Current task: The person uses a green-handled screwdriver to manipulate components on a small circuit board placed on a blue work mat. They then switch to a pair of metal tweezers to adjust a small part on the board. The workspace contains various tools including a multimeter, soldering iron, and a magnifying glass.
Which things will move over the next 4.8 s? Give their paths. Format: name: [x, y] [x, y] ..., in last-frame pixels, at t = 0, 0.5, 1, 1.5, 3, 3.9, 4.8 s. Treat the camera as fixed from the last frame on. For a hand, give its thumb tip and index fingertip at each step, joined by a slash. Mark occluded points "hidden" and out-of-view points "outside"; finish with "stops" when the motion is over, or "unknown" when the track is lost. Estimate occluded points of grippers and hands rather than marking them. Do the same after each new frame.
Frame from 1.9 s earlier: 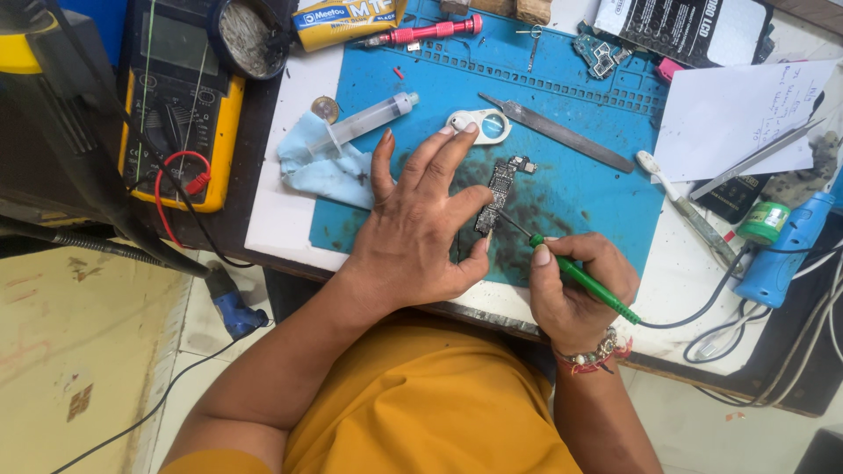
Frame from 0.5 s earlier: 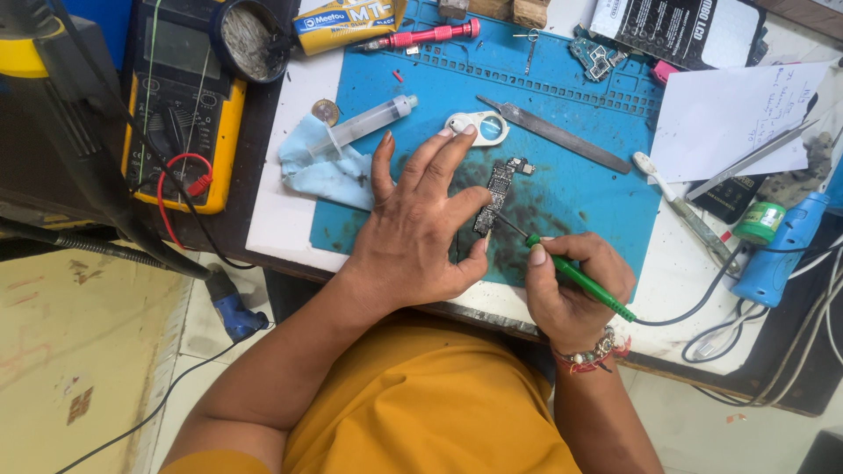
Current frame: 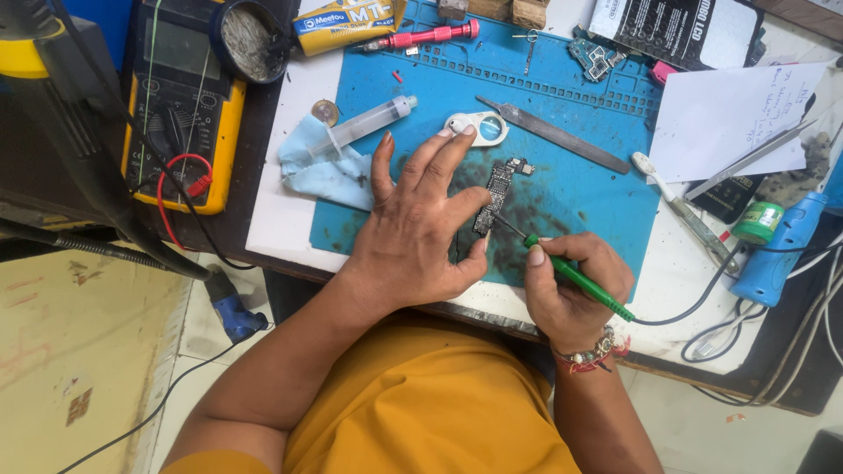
small black circuit board: [495, 196] [495, 196] [495, 196] [495, 198] [504, 212] stops

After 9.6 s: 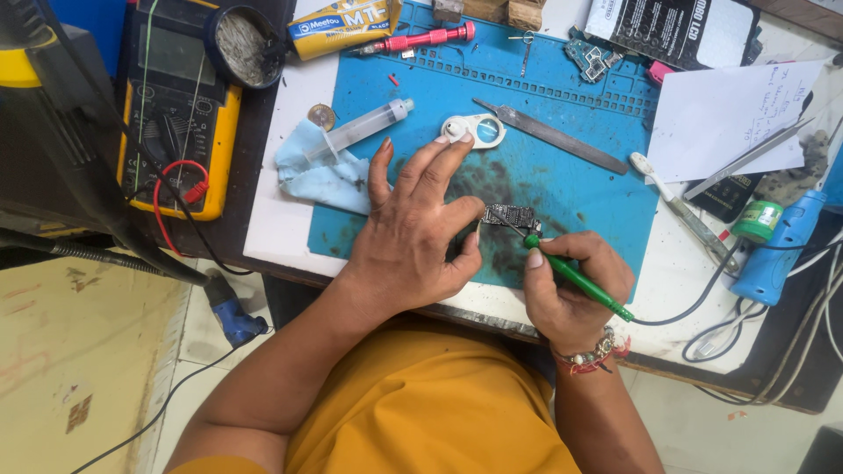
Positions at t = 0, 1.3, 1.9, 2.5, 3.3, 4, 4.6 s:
green-handled soldering iron: [561, 266] [560, 267] [559, 268] [558, 270] [560, 272] [558, 270] [550, 250]
right hand: [538, 247]/[549, 249] [537, 250]/[549, 249] [536, 251]/[548, 250] [537, 253]/[547, 252] [537, 254]/[546, 253] [537, 252]/[546, 251] [530, 229]/[537, 210]

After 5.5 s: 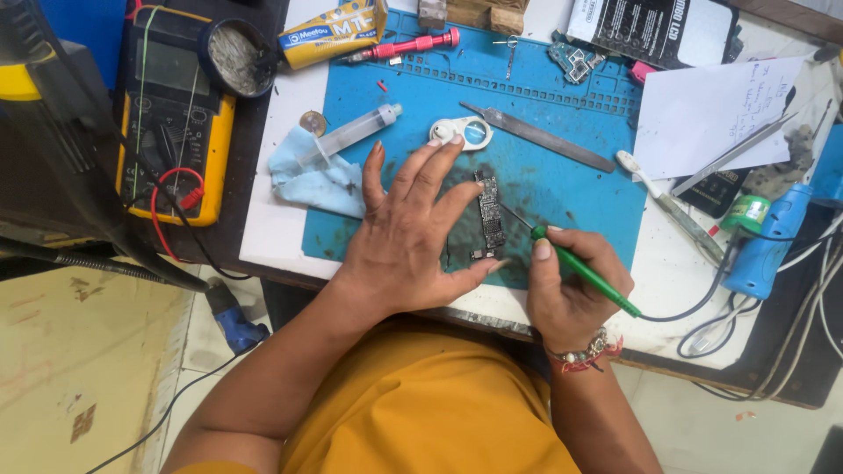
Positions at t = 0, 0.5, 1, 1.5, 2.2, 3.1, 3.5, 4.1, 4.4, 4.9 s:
green-handled soldering iron: [569, 259] [554, 257] [554, 257] [554, 258] [551, 258] stops
right hand: [548, 238]/[556, 230] [534, 237]/[542, 232] [533, 238]/[542, 233] [534, 238]/[542, 234] [531, 237]/[540, 233] [529, 239]/[537, 235] stops

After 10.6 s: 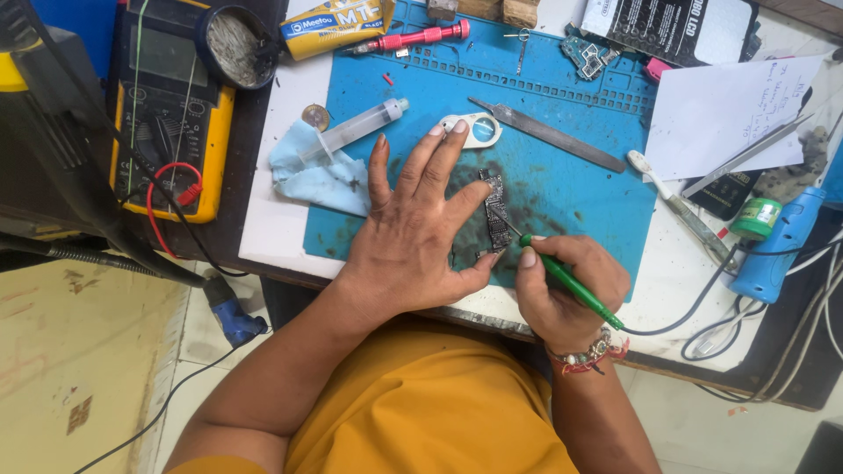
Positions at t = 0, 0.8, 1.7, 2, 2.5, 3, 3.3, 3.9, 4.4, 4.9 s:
green-handled soldering iron: [553, 267] [553, 266] [555, 264] [558, 263] [559, 263] [607, 257] [608, 257] [566, 256] [550, 260] [546, 260]
left hand: [491, 261]/[480, 192] [491, 262]/[481, 193] [492, 260]/[480, 194] [492, 260]/[480, 193] [492, 261]/[479, 194] [487, 246]/[481, 191] [478, 236]/[499, 189] [478, 239]/[462, 207] stops
right hand: [532, 246]/[540, 242] [533, 246]/[540, 241] [537, 243]/[543, 240] [539, 240]/[547, 238] [541, 240]/[548, 238] [585, 242]/[600, 230] [588, 244]/[605, 228] [543, 240]/[554, 228] [529, 242]/[538, 238] [524, 241]/[534, 238]

